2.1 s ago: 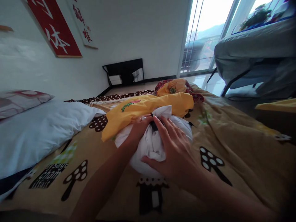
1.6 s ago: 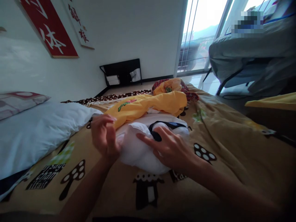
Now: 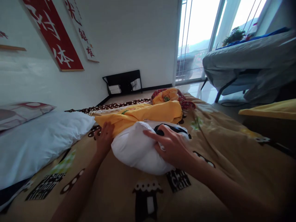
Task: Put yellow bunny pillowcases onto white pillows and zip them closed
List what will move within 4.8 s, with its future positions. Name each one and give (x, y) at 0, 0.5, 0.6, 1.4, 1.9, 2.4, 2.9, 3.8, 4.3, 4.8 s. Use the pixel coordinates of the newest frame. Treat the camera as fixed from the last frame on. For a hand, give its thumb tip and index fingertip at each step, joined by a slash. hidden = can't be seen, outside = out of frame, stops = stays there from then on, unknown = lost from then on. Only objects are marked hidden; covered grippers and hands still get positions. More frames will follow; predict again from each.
white pillow with navy stripe: (146, 146) (151, 133) (154, 132) (170, 124) (157, 133) (150, 135) (154, 132) (153, 134) (151, 134) (156, 133)
yellow bunny pillowcase: (136, 115) (133, 113) (132, 113) (136, 98) (137, 105) (139, 113) (135, 113) (138, 112) (138, 111) (143, 108)
right hand: (157, 141)/(144, 131) (169, 120)/(161, 112) (176, 118)/(168, 110) (190, 118)/(188, 113) (165, 123)/(159, 117) (148, 119)/(146, 118) (154, 118)/(153, 108) (143, 125)/(143, 122) (150, 124)/(147, 115) (150, 129)/(148, 115)

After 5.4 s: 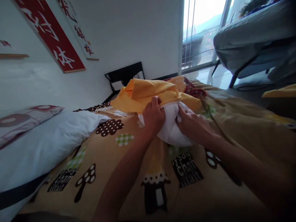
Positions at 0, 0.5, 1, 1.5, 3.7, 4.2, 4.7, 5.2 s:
white pillow with navy stripe: (173, 125) (172, 125) (159, 130) (155, 138) (144, 142) (136, 133) (128, 127) (162, 135)
yellow bunny pillowcase: (148, 94) (145, 110) (138, 112) (135, 111) (134, 110) (122, 101) (69, 71) (255, 78)
left hand: (158, 109)/(160, 103) (153, 127)/(155, 130) (140, 125)/(142, 122) (124, 145)/(127, 145) (135, 134)/(139, 126) (116, 121)/(117, 124) (106, 101)/(98, 116) (106, 116)/(97, 127)
right hand: (177, 117)/(177, 106) (162, 123)/(161, 124) (162, 135)/(158, 119) (169, 135)/(162, 123) (148, 123)/(149, 123) (151, 146)/(155, 123) (118, 152)/(145, 112) (123, 161)/(117, 110)

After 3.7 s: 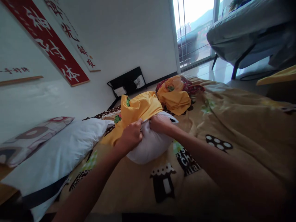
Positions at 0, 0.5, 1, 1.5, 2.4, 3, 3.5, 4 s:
white pillow with navy stripe: (149, 139) (140, 130) (131, 122) (157, 125) (166, 105) (179, 109) (201, 92) (192, 87)
yellow bunny pillowcase: (136, 111) (125, 105) (92, 89) (206, 78) (169, 69) (178, 73) (185, 52) outside
left hand: (139, 132)/(142, 125) (122, 122)/(123, 124) (114, 104)/(111, 114) (114, 117)/(108, 126) (122, 113)/(125, 119) (124, 108)/(125, 108) (125, 101)/(126, 109) (81, 53)/(85, 53)
right hand: (150, 122)/(151, 122) (155, 141)/(156, 121) (126, 145)/(143, 110) (130, 146)/(122, 109) (141, 93)/(146, 87) (147, 129)/(140, 110) (139, 110)/(135, 99) (116, 109)/(106, 65)

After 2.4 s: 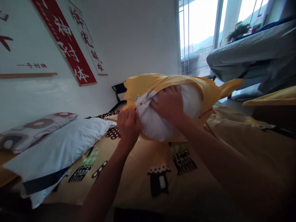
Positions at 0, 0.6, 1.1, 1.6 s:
white pillow with navy stripe: (169, 111) (179, 114) (194, 104) (188, 99)
yellow bunny pillowcase: (173, 85) (180, 89) (185, 77) (185, 56)
left hand: (134, 113)/(135, 118) (135, 109)/(136, 110) (141, 104)/(141, 109) (121, 70)/(122, 69)
right hand: (151, 100)/(155, 95) (152, 127)/(149, 112) (149, 111)/(146, 103) (142, 107)/(139, 80)

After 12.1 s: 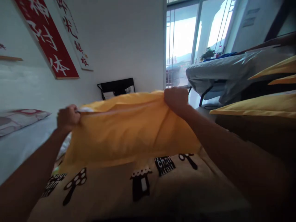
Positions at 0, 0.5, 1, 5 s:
yellow bunny pillowcase: (132, 131) (133, 145) (134, 165) hidden

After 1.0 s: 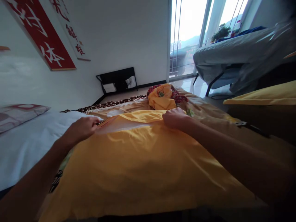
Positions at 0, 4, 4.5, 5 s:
white pillow with navy stripe: (123, 126) hidden (152, 125) (152, 125)
yellow bunny pillowcase: (139, 163) hidden (146, 138) (149, 136)

